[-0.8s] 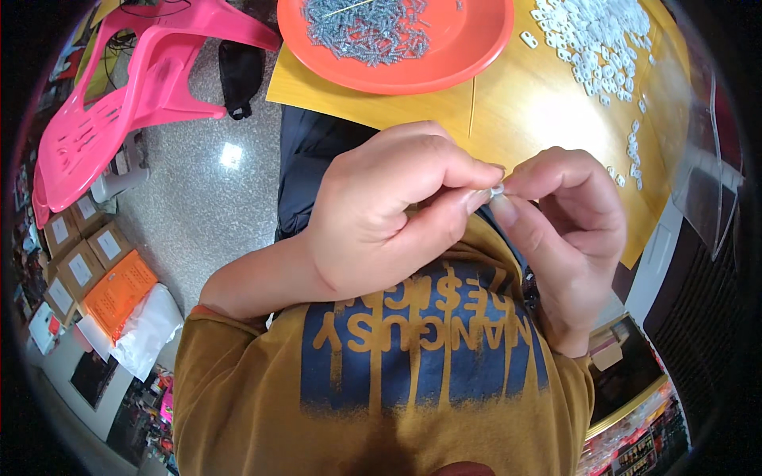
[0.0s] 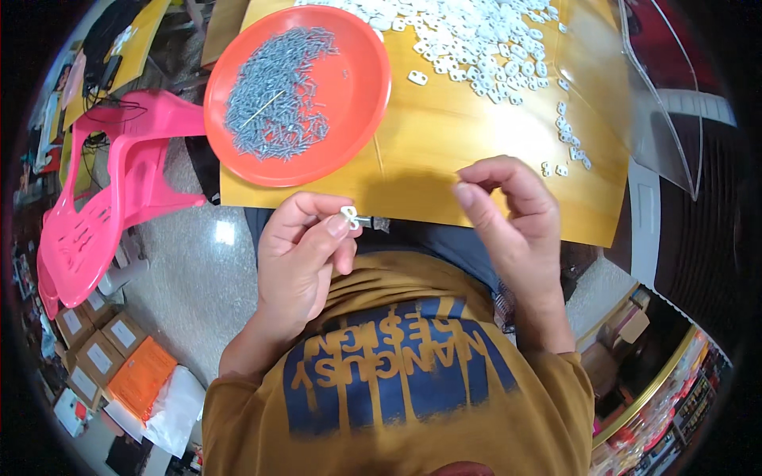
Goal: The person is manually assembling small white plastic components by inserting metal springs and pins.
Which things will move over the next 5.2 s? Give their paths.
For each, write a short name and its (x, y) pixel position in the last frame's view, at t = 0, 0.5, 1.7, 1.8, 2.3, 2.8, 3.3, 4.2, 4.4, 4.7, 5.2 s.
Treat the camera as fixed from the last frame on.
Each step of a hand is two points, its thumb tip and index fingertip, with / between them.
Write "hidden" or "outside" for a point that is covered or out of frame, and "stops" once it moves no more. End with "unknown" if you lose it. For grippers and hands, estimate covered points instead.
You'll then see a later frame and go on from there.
white plastic two-hole piece with metal spring: (350, 218) (392, 204) (433, 183) (430, 179) (389, 158) (366, 130) (350, 121) (368, 117) (368, 117) (366, 121) (369, 132)
white oval slotted plastic shell: hidden hidden hidden hidden hidden hidden hidden outside outside outside (438, 108)
left hand: (339, 219)/(344, 206) (382, 203)/(386, 191) (418, 185)/(426, 171) (415, 182)/(423, 169) (373, 164)/(386, 147) (353, 141)/(363, 118) (335, 126)/(344, 106) (352, 127)/(363, 101) (350, 124)/(361, 102) (348, 126)/(364, 102) (350, 138)/(372, 107)
right hand: (463, 195)/(466, 181) (590, 193)/(602, 183) (535, 92)/(536, 67) (523, 78)/(522, 52) (416, 19)/(399, 2) outside (495, 17)/(482, 0) (478, 2)/outside outside outside (459, 110)/(442, 83)

